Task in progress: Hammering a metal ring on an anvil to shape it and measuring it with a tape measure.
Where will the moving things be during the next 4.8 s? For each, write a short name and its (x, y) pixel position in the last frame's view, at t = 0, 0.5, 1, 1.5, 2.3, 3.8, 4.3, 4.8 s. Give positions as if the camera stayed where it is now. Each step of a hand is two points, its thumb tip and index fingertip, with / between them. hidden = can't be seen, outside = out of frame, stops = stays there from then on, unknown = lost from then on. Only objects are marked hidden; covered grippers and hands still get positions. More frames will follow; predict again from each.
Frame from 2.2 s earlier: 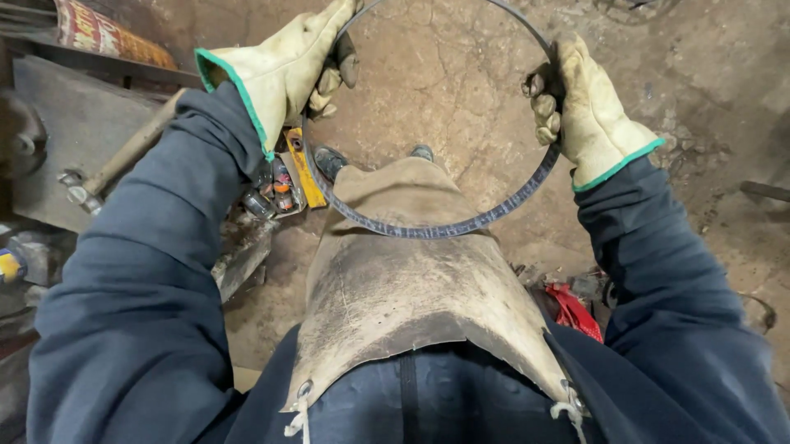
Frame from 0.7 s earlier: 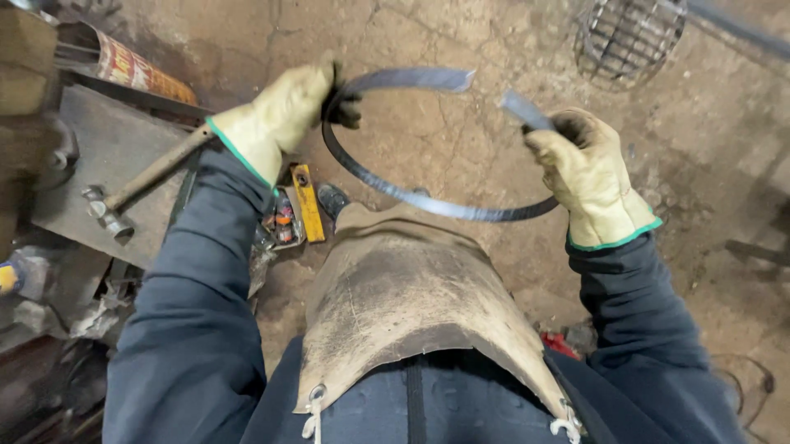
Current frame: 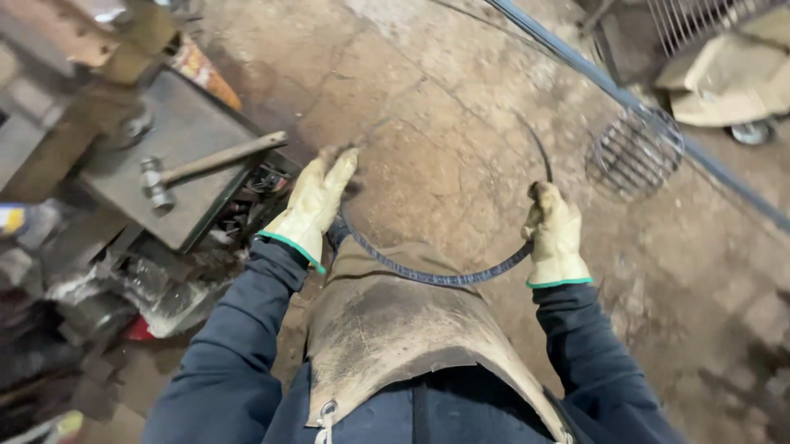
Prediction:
flat steel ring: (444, 280) (304, 149) (59, 28) outside outside (16, 2) outside outside
ball-peen hammer with wooden handle: (204, 165) (204, 165) (202, 168) (225, 170) (211, 2) outside (227, 24) outside
left hand: (344, 153)/(348, 151) (317, 176)/(298, 153) outside outside outside outside/(0, 42) outside outside
right hand: (546, 187)/(535, 196) outside/(297, 13) (173, 161)/(167, 127) (196, 148)/(211, 118) (125, 25)/(154, 22) (134, 25)/(162, 40) (140, 35)/(170, 45) (123, 16)/(150, 31)

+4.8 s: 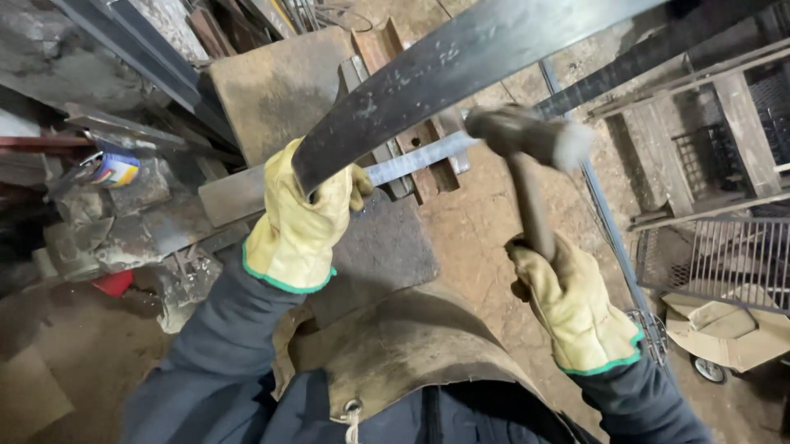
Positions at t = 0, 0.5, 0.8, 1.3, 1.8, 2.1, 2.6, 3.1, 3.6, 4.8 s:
flat steel ring: (410, 162) (408, 174) (411, 176) (412, 177) (408, 178) (406, 179) (400, 174) (406, 171) (406, 182) (518, 368)
ball-peen hammer with wooden handle: (528, 191) (489, 199) (489, 199) (514, 207) (495, 195) (501, 193) (520, 200) (523, 212) (426, 269) (398, 294)
left hand: (343, 157)/(348, 168) (354, 149)/(348, 155) (354, 144)/(348, 159) (349, 138)/(343, 148) (340, 142)/(337, 148) (316, 132)/(332, 146) (247, 212)/(307, 172) (336, 204)/(369, 163) (272, 86)/(280, 109) (516, 223)/(524, 205)
right hand: (519, 254)/(512, 255) (503, 258)/(504, 261) (502, 257)/(501, 264) (505, 256)/(504, 260) (501, 258)/(502, 263) (504, 260)/(510, 266) (514, 264)/(512, 262) (516, 272)/(513, 269) (467, 295)/(468, 286) (725, 385)/(716, 350)

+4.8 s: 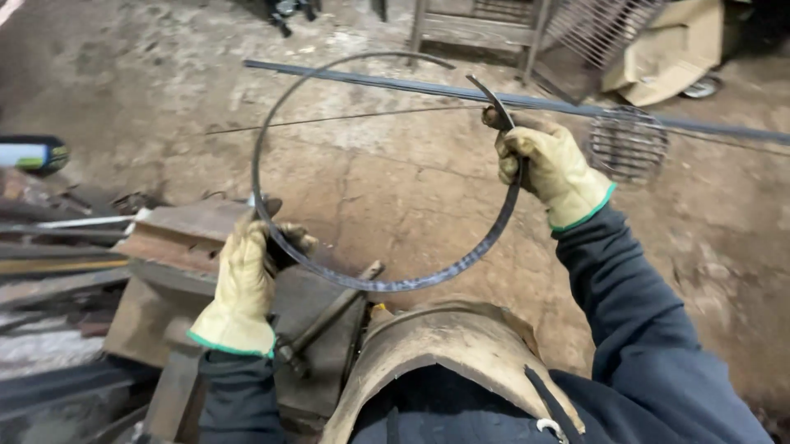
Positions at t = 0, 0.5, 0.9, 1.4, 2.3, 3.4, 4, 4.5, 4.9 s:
flat steel ring: (393, 286) (549, 326) (633, 369) (674, 375) (680, 357) (691, 358) (668, 356) (702, 329) (712, 310)
left hand: (251, 229)/(273, 206) (485, 180)/(480, 186) (578, 207)/(556, 230) (626, 206)/(596, 228) (650, 188)/(614, 211) (656, 184)/(621, 210) (655, 183)/(624, 209) (639, 234)/(608, 236) (654, 299)/(636, 287)
right hand: (512, 135)/(493, 122) (659, 179)/(636, 173) (724, 209)/(707, 218) (773, 220)/(762, 232) (779, 201)/(757, 206) outside/(778, 200) (773, 195)/(751, 195) outside/(780, 249) (772, 338)/(773, 310)

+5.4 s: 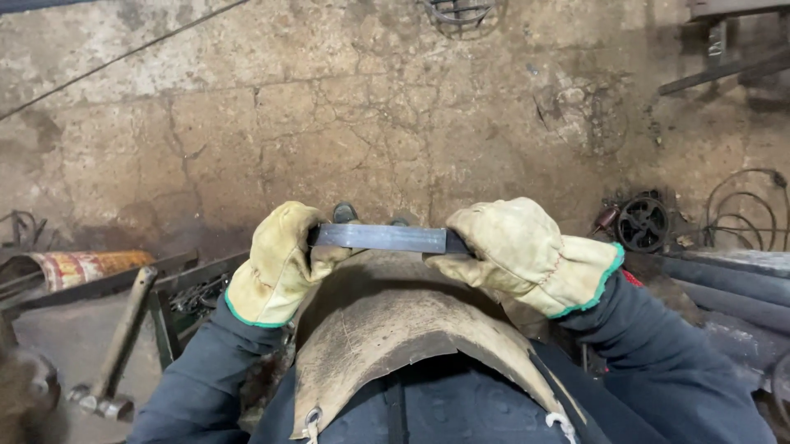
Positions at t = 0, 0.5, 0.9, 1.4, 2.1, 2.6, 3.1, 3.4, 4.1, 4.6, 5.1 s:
flat steel ring: (395, 238) (357, 204) (339, 179) (348, 173) (359, 210) (307, 128) (268, 131) (310, 149) (312, 178) (339, 196) (362, 201)
left hand: (344, 244)/(320, 220) (316, 210)/(292, 176) (295, 177)/(274, 143) (251, 121)/(258, 120) (293, 82)/(289, 81) (326, 32)/(281, 40) (339, 2)/(319, 21) (304, 37)/(299, 55) (320, 114)/(312, 125) (337, 126)/(326, 131) (322, 170)/(317, 163)
right hand: (438, 271)/(460, 247) (392, 240)/(413, 215) (365, 220)/(377, 165) (434, 177)/(449, 141) (471, 132)/(467, 133) (325, 142)/(331, 152) (264, 156)/(280, 159) (349, 149)/(366, 144) (324, 221)/(355, 215) (356, 222)/(379, 219) (382, 247)/(400, 204)

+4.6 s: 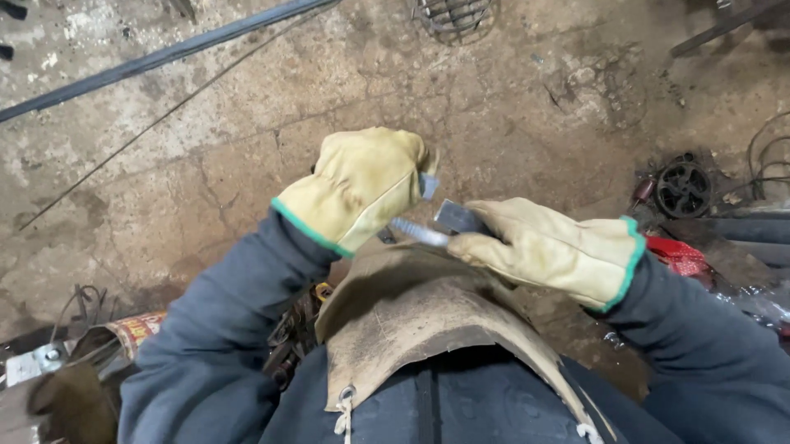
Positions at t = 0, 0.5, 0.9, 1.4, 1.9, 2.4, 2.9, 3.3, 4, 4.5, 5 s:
flat steel ring: (426, 232) (451, 232) (459, 230) (463, 219) (464, 211) (444, 184) (414, 246) (425, 262) (473, 293) (493, 304) (501, 306)
left hand: (416, 168)/(404, 174) (412, 212)/(406, 206) (432, 228)/(425, 217) (446, 242)/(435, 218) (444, 222)/(429, 203) (400, 208)/(375, 211) (301, 104)/(312, 116) (314, 156)/(327, 169) (375, 197)/(376, 205) (381, 221)/(386, 229) (386, 226)/(394, 234)
right hand: (448, 253)/(461, 245) (479, 272)/(482, 227) (489, 259)/(497, 238) (496, 251)/(499, 225) (490, 242)/(498, 220) (495, 190)/(488, 143) (513, 102)/(478, 111) (485, 113)/(463, 134) (413, 141)/(410, 131) (419, 171)/(417, 159) (421, 169)/(417, 161)

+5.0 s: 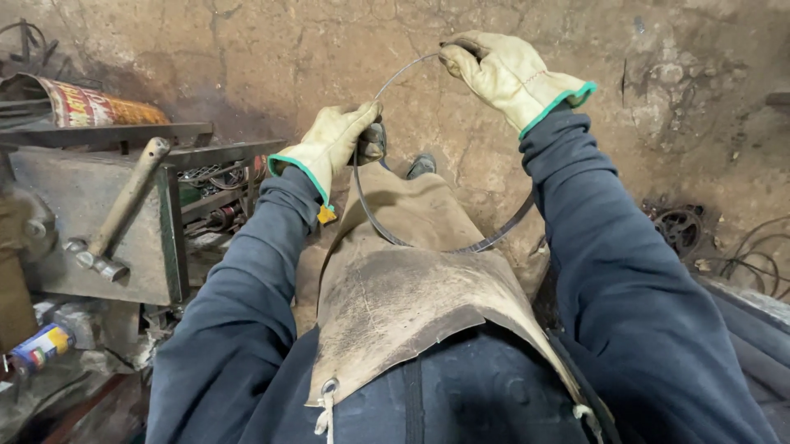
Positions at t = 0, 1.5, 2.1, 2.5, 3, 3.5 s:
flat steel ring: (451, 252) (457, 248) (455, 252) (454, 250) (418, 227) (400, 178)
left hand: (376, 103)/(382, 118) (373, 117)/(363, 119) (370, 124)/(363, 121) (374, 104)/(380, 117) (328, 99)/(336, 119) (297, 24)/(311, 44)
right hand: (451, 52)/(452, 41) (461, 45)/(462, 34) (457, 51)/(458, 41) (469, 49)/(477, 28) (544, 124)/(505, 128) (499, 83)/(490, 80)

